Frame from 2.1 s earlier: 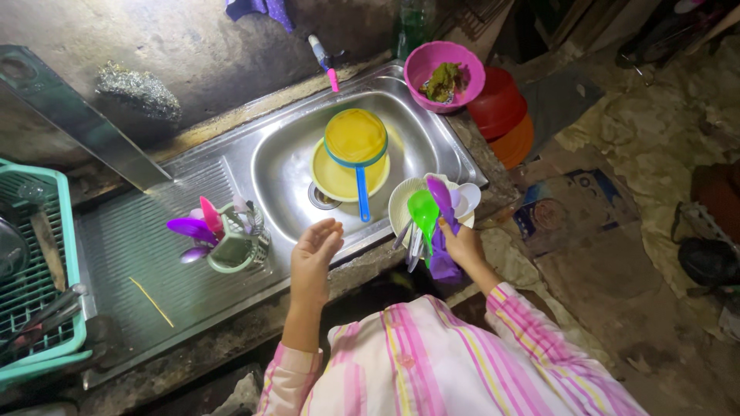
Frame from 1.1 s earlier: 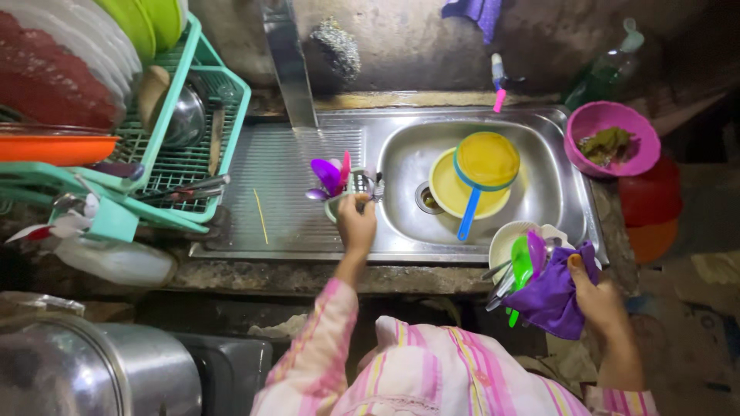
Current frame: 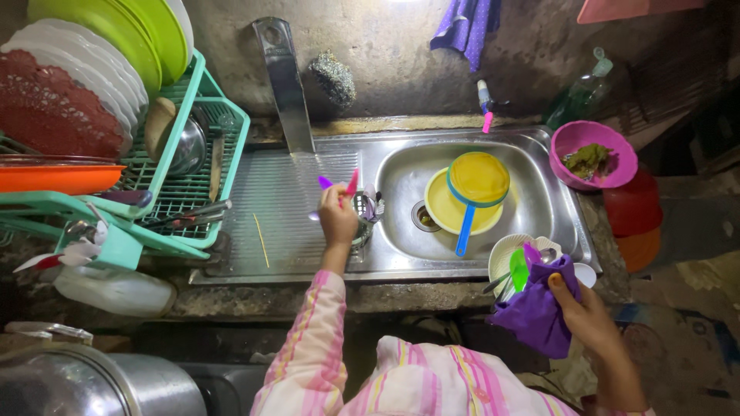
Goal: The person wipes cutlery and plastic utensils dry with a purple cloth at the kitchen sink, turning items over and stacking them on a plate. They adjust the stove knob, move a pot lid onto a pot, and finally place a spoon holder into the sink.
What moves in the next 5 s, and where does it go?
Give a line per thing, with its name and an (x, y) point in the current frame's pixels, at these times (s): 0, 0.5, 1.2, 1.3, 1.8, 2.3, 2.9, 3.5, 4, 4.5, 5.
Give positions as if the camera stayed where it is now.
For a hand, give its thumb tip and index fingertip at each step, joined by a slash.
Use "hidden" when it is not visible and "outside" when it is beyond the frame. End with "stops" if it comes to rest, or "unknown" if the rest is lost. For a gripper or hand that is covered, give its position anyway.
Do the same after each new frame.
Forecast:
purple cloth: (536, 307) (486, 266) (556, 240) (561, 243) (522, 269) (489, 279) (531, 315) (550, 320) (553, 314) (527, 309) (508, 286)
pink plastic spoon: (351, 187) (500, 314) (508, 231) (512, 244) (525, 265) (556, 236) (560, 274) (567, 273) stops
deep purple plastic spoon: (325, 183) (325, 183) (325, 183) (325, 183) (325, 183) (325, 183) (325, 183) (325, 183) (325, 183) (329, 196) (417, 210)
left hand: (349, 192)/(346, 187) (471, 255)/(489, 230) (476, 265)/(485, 266) (468, 269)/(477, 281) (484, 288)/(487, 306) (483, 297)/(479, 313) (471, 317)/(471, 326) (466, 314)/(464, 321) (421, 251)/(420, 253) (361, 205)/(352, 190) (405, 209)/(394, 187)
right hand: (555, 277)/(544, 283) (480, 232)/(499, 210) (560, 218)/(578, 193) (536, 252)/(557, 206) (535, 235)/(532, 234) (519, 266)/(512, 262) (543, 299)/(552, 297) (573, 292)/(555, 299) (583, 283)/(554, 284) (555, 278)/(530, 277) (540, 271)/(534, 255)

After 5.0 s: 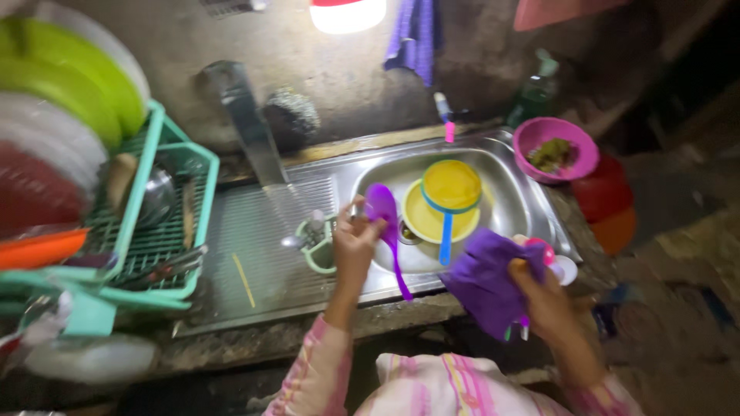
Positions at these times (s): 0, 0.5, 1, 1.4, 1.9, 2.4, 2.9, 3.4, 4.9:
purple cloth: (490, 280) (471, 245) (510, 235) (465, 279) (483, 260) (457, 294) (440, 318) (470, 340) (475, 326)
deep purple plastic spoon: (385, 220) (455, 279) (462, 239) (461, 285) (507, 240) (455, 267) (424, 257) (486, 280) (489, 274)
left hand: (379, 221)/(366, 201) (444, 275)/(449, 251) (423, 268)/(432, 243) (442, 281)/(447, 276) (462, 282)/(465, 275) (430, 286)/(432, 277) (392, 238)/(399, 248) (433, 271)/(421, 255) (365, 234)/(354, 236)
right hand: (517, 260)/(510, 246) (469, 220)/(461, 224) (514, 217)/(517, 207) (465, 278)/(458, 263) (507, 238)/(500, 241) (450, 277)/(456, 268) (439, 328)/(440, 299) (471, 306)/(470, 310) (486, 296)/(467, 302)

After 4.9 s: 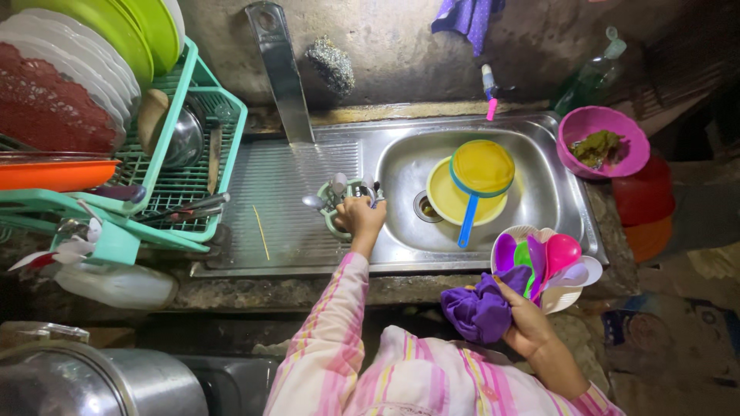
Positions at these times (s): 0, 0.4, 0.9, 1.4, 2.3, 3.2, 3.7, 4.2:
purple cloth: (481, 307) (487, 300) (451, 285) (465, 276) (476, 322) (528, 293) (535, 308) (522, 311)
small lavender plastic spoon: (372, 201) (371, 203) (431, 229) (424, 220) (464, 253) hidden hidden hidden
left hand: (384, 202)/(372, 202) (367, 179)/(364, 184) (423, 215)/(424, 215) (433, 232)/(437, 231) (461, 264)/(473, 262) (453, 279)/(455, 272) (374, 230)/(357, 222) (343, 198)/(342, 194)
right hand: (497, 280)/(477, 282) (503, 272)/(491, 268) (439, 268)/(440, 255) (476, 255)/(479, 250) (462, 303)/(463, 284) (514, 295)/(516, 276) (518, 293)/(521, 276) (505, 295)/(506, 270)

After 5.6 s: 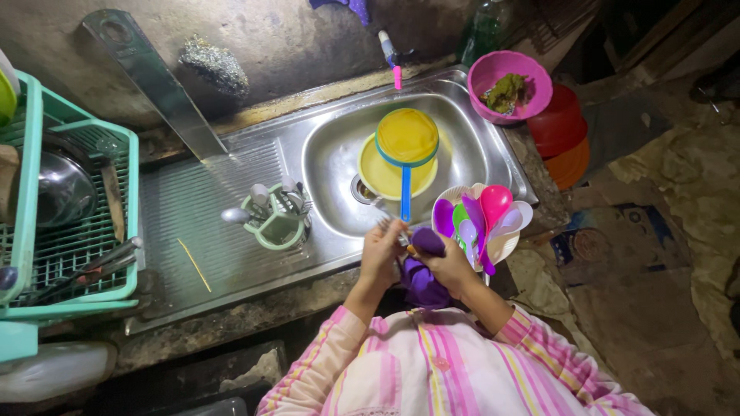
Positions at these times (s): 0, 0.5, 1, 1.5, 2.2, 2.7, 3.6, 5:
purple cloth: (424, 272) (440, 262) (448, 281) (495, 232) (493, 228) (477, 233) (464, 267) (466, 264)
metal fork: (385, 222) (417, 264) (427, 272) (405, 269) (414, 271) (427, 260) (488, 214) (491, 214)
left hand: (397, 221)/(403, 228) (416, 275)/(412, 283) (433, 276)/(429, 283) (413, 260)/(417, 256) (421, 256)/(426, 254) (434, 262)/(434, 265) (438, 270)/(437, 268) (301, 193)/(301, 193)
right hand: (412, 251)/(411, 243) (433, 244)/(441, 234) (442, 260)/(439, 257) (484, 209)/(495, 206) (494, 203)/(485, 205) (483, 204)/(484, 207) (456, 246)/(458, 241) (460, 245)/(457, 234)

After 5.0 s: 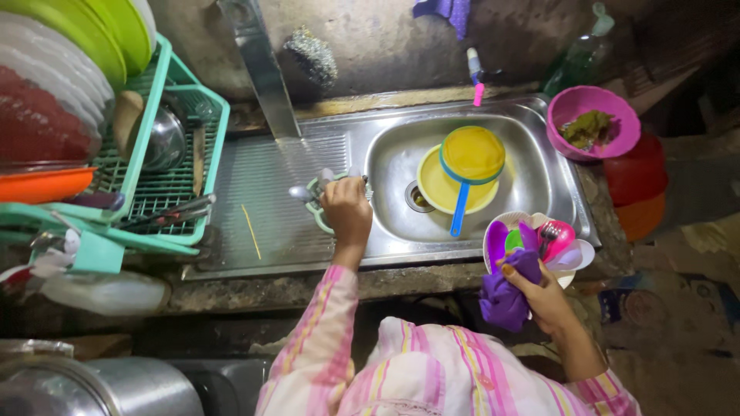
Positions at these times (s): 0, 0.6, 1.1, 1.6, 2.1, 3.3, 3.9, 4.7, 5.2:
purple cloth: (509, 289) (449, 294) (463, 278) (525, 268) (501, 306) (513, 307) (503, 315) (507, 343) outside
small metal spoon: (354, 176) (438, 233) (479, 246) (524, 235) hidden hidden hidden hidden hidden
metal spoon with white handle: hidden hidden hidden hidden hidden (328, 181) (318, 177) (493, 303) outside
left hand: (362, 183)/(362, 183) (428, 212)/(433, 209) (422, 216)/(428, 226) (443, 282)/(445, 285) (454, 260)/(458, 253) (384, 207)/(375, 191) (329, 177)/(324, 176) (510, 325)/(505, 298) outside
right hand: (507, 269)/(505, 257) (440, 266)/(440, 272) (476, 251)/(469, 247) (518, 242)/(521, 239) (497, 277)/(497, 273) (499, 287)/(494, 277) (485, 293)/(482, 281) (516, 311)/(516, 310) outside

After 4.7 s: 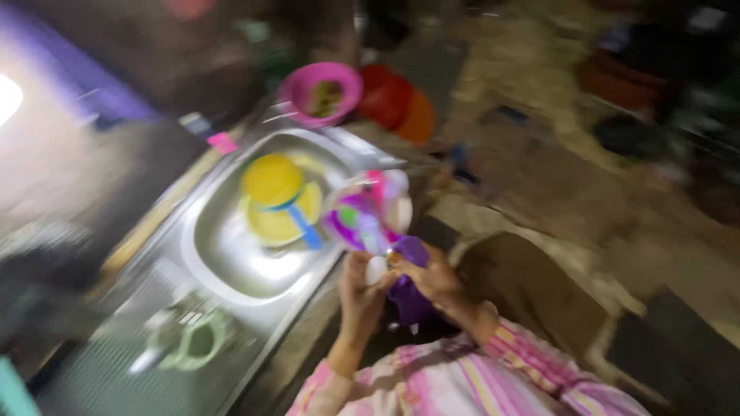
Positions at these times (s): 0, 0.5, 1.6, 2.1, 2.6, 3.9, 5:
purple cloth: (410, 283) (619, 231) outside outside outside (586, 239) (460, 297)
metal spoon with white handle: (379, 267) (578, 245) (718, 170) (725, 144) outside (552, 204) (428, 295)
left hand: (397, 271)/(378, 258) (578, 266)/(578, 256) (719, 184)/(723, 185) (693, 153)/(694, 156) (713, 169)/(715, 170) (546, 149)/(552, 151) (438, 294)/(431, 285)
right hand: (394, 257)/(394, 256) (639, 202)/(623, 208) outside outside outside (563, 225)/(557, 222) (443, 290)/(427, 260)

